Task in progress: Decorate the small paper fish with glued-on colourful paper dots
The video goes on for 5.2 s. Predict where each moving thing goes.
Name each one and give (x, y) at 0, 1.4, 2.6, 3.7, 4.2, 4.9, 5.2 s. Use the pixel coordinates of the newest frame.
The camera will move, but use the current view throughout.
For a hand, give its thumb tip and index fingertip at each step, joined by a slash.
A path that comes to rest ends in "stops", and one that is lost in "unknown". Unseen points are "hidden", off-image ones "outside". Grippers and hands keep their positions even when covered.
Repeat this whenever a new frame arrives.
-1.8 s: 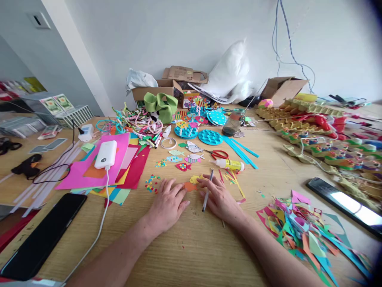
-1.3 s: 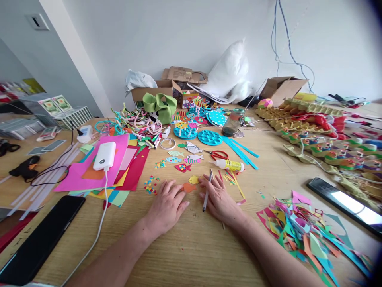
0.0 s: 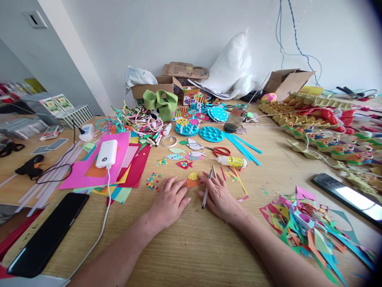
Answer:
grey ballpoint pen: (207, 188) (221, 190) (214, 190) (207, 186) (206, 186) (206, 191) (206, 191)
right hand: (201, 192)/(197, 180) (210, 186)/(202, 182) (207, 189)/(206, 191) (204, 188)/(195, 180) (204, 188)/(195, 180) (203, 191)/(195, 189) (203, 191)/(195, 189)

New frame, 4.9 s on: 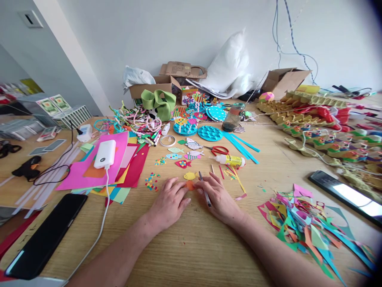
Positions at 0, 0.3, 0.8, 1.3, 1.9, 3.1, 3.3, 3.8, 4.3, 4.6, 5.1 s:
grey ballpoint pen: (205, 190) (204, 190) (205, 190) (204, 192) (204, 192) (205, 190) (210, 184) (207, 190) (206, 189) (202, 184) (198, 184)
right hand: (201, 190)/(193, 188) (202, 190)/(194, 188) (200, 192)/(194, 191) (201, 193)/(193, 193) (200, 194)/(189, 189) (202, 192)/(192, 187) (209, 188)/(197, 178) (207, 192)/(193, 186) (206, 193)/(193, 186) (203, 190)/(190, 178) (199, 188)/(189, 178)

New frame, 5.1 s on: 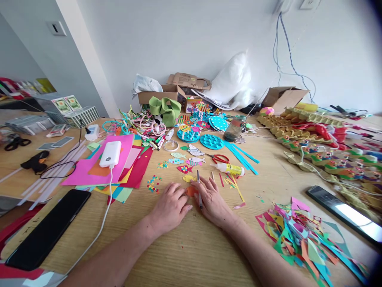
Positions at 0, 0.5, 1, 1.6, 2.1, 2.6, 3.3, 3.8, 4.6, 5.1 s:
grey ballpoint pen: (199, 189) (208, 192) (209, 188) (206, 191) stops
glue bottle with yellow label: (230, 169) (230, 169) (230, 169) (230, 169) (230, 169) (230, 169) (230, 169) (228, 168) (213, 187) (208, 191)
left hand: (191, 205)/(190, 201) (189, 202)/(189, 197) stops
right hand: (199, 194)/(190, 183) (205, 194)/(194, 187) (210, 193)/(199, 183) (210, 193)/(201, 186) (212, 191)/(203, 184) (209, 186)/(208, 181) (218, 192)/(212, 183) (236, 171)/(229, 161) (214, 192)/(211, 183) (209, 195)/(205, 185)

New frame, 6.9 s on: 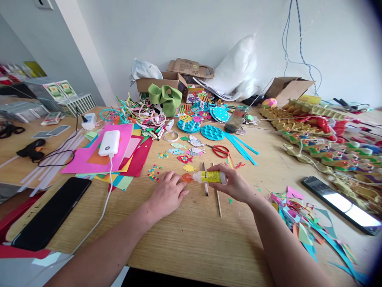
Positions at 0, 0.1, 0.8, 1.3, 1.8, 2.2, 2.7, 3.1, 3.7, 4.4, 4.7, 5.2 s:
glue bottle with yellow label: (210, 177) (210, 176) (210, 179) (207, 177) (208, 174) (204, 176) (202, 176) (203, 176) (202, 176) (194, 163) (198, 163) (198, 164)
right hand: (210, 183)/(208, 173) (209, 181)/(207, 171) (211, 184)/(206, 174) (207, 184)/(207, 172) (204, 181)/(207, 170) (201, 182)/(203, 170) (201, 182)/(202, 170) (201, 181)/(203, 170) (201, 181)/(203, 171) (185, 170)/(194, 165) (188, 168)/(198, 164) (188, 168)/(199, 164)

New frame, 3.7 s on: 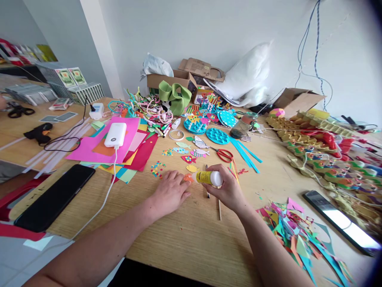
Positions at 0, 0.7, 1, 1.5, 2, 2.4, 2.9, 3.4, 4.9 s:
glue bottle with yellow label: (207, 178) (200, 163) (204, 164) stops
right hand: (205, 183)/(208, 172) (191, 170)/(199, 165) (193, 168)/(203, 165) stops

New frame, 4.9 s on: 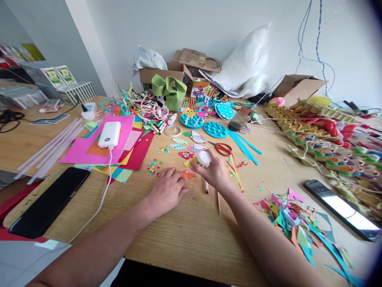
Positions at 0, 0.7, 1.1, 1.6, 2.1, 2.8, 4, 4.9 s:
glue bottle with yellow label: (201, 159) (209, 179) (208, 180) (208, 181) (217, 170) (208, 156) (202, 160) (201, 160)
right hand: (191, 163)/(200, 161) (205, 184)/(208, 175) (204, 186)/(208, 176) (204, 186)/(208, 177) (209, 175)/(216, 167) (216, 137)/(209, 149) (211, 144)/(203, 155) (207, 146)/(199, 156)

